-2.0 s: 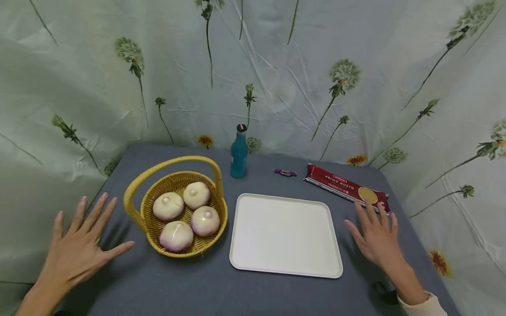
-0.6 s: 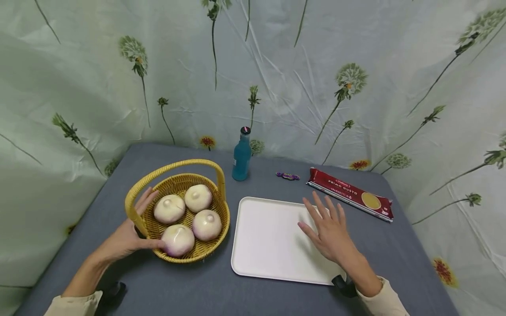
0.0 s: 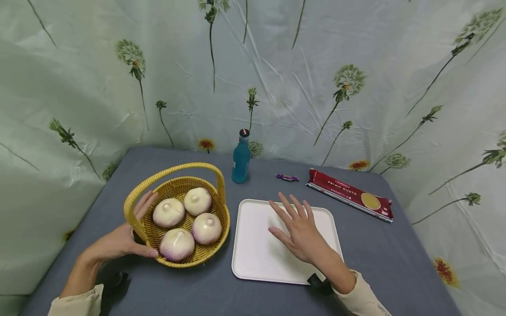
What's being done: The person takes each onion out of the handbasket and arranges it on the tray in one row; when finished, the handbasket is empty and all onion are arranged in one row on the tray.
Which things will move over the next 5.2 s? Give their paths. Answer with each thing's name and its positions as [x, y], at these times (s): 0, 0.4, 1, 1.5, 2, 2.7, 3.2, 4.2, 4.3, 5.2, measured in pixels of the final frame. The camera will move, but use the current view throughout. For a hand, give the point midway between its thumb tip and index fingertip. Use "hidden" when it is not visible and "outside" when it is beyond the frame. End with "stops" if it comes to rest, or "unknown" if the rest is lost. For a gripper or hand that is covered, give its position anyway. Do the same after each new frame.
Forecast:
right hand: [268, 216] [248, 215] [216, 223] [199, 231] [192, 232] [192, 231] [192, 231] [195, 229] [195, 229] [200, 225]

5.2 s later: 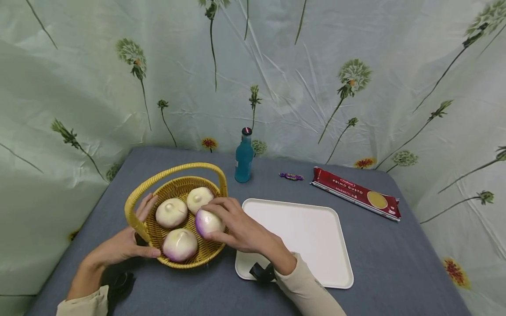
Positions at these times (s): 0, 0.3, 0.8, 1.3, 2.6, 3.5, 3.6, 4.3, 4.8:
white and purple onion: [210, 223] [217, 219] [235, 215] [249, 213] [254, 225] stops
right hand: [202, 225] [210, 220] [225, 217] [237, 216] [243, 225] [241, 224] [239, 224] [223, 223] [194, 234]

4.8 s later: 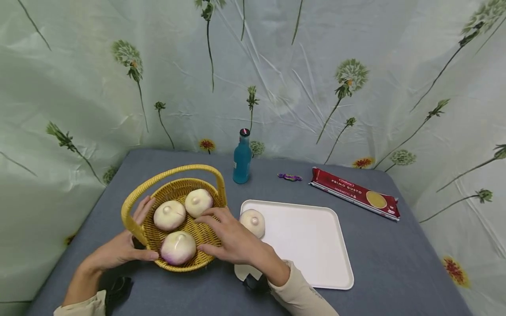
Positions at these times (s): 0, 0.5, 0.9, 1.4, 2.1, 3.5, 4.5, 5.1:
white and purple onion: [179, 248] [179, 248] [179, 248] [179, 248] [178, 249] [181, 246] [195, 236] [205, 231]
right hand: [192, 236] [176, 244] [170, 246] [169, 250] [167, 251] [169, 248] [184, 241] [194, 236]

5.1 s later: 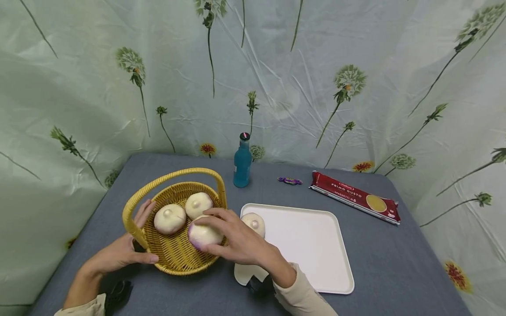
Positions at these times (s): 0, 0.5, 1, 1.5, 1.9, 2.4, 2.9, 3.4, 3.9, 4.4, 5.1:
white and purple onion: [206, 233] [217, 231] [234, 226] [255, 220] [265, 214] [270, 214] [278, 216] [279, 224] [278, 228] stops
right hand: [194, 239] [207, 236] [224, 232] [245, 225] [255, 218] [261, 217] [269, 218] [271, 227] [270, 231] [272, 230] [271, 226]

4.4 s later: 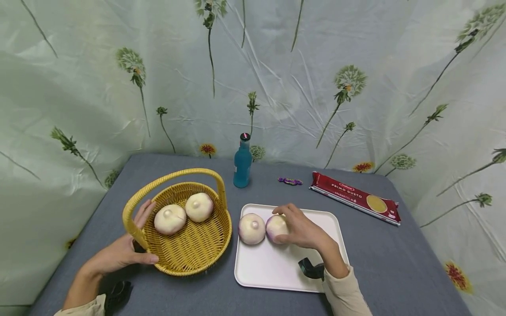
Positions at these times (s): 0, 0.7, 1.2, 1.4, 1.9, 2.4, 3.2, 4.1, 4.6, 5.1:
right hand: [272, 230] [271, 227] [263, 217] [252, 214] [220, 214] [197, 220] [181, 217] [182, 215] [183, 217] [187, 219]

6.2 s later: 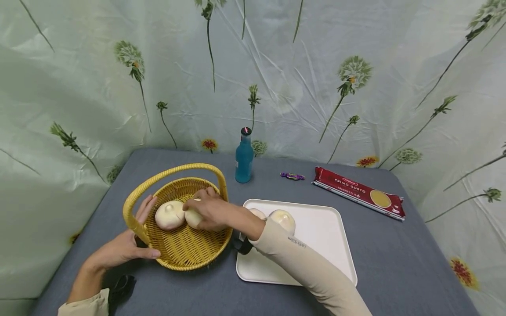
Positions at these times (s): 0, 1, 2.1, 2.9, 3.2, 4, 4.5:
pale white onion: [198, 214] [201, 223] [235, 222] [263, 219] [274, 217] [293, 217] [301, 216]
right hand: [186, 219] [189, 229] [224, 228] [254, 223] [264, 223] [286, 222] [293, 219]

